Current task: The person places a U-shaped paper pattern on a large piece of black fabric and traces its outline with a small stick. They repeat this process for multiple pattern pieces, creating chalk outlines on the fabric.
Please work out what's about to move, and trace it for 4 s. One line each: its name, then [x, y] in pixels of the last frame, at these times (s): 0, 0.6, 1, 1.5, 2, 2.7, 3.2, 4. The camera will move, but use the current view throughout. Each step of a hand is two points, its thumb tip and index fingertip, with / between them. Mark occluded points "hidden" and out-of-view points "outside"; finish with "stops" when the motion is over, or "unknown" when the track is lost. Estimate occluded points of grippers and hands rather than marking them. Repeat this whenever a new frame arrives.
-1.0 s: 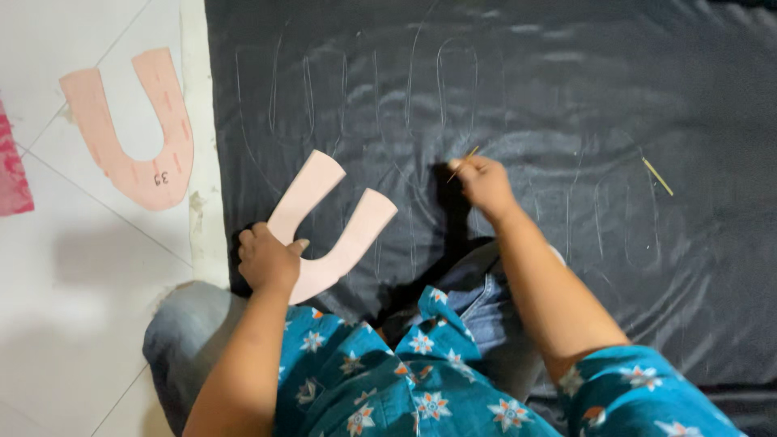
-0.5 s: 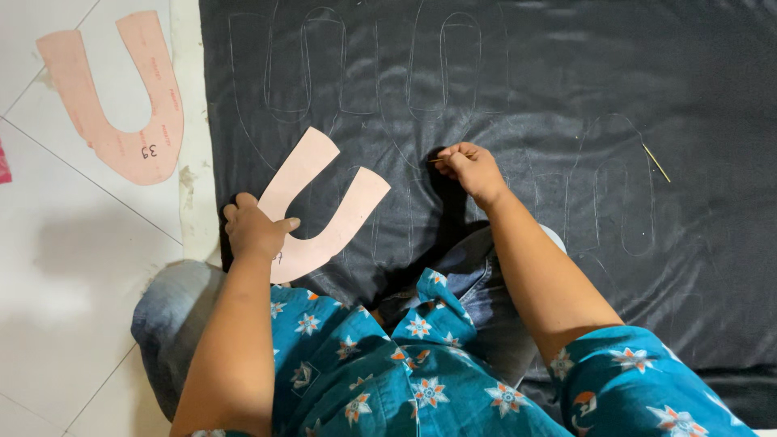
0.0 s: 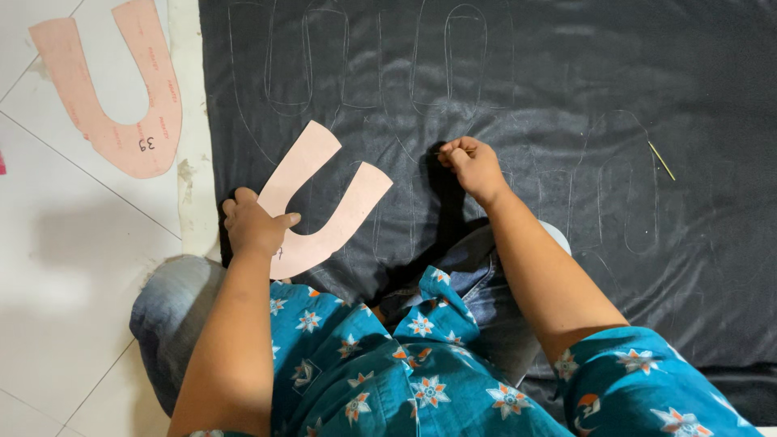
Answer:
pink U-shaped paper pattern marked 37: [305, 248] [305, 248] [305, 247] [304, 247] [304, 247] [300, 252] [329, 255] [460, 172]
small thin marking stick: [441, 153] [435, 154] [435, 156] hidden hidden [434, 169] [431, 190] [660, 212]
left hand: [298, 218]/[255, 200] [298, 217]/[253, 197] [297, 217]/[253, 198] [297, 218]/[252, 197] [297, 216]/[252, 197] [272, 204]/[261, 201] [306, 215]/[306, 206] [398, 260]/[362, 193]
right hand: [444, 143]/[433, 145] [442, 146]/[429, 146] [442, 149]/[429, 147] [443, 146]/[432, 148] [440, 145]/[428, 148] [424, 164]/[420, 151] [422, 200]/[421, 193] [644, 208]/[674, 198]

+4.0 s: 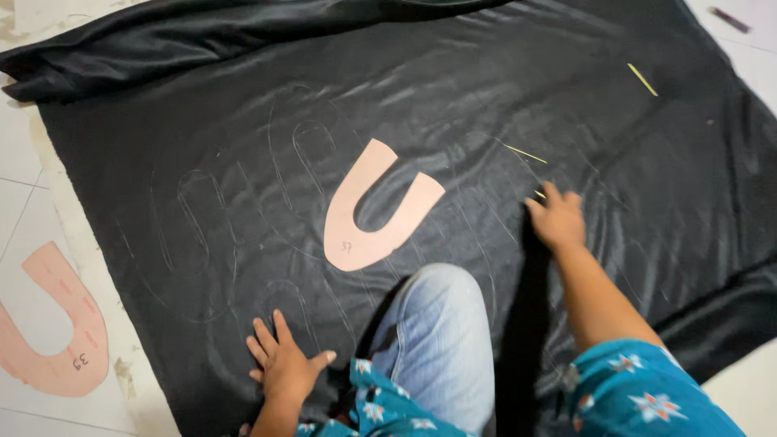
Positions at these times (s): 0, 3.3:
small thin marking stick: [541, 195] [654, 207]
right hand: [526, 199]/[546, 178] [644, 215]/[648, 195]

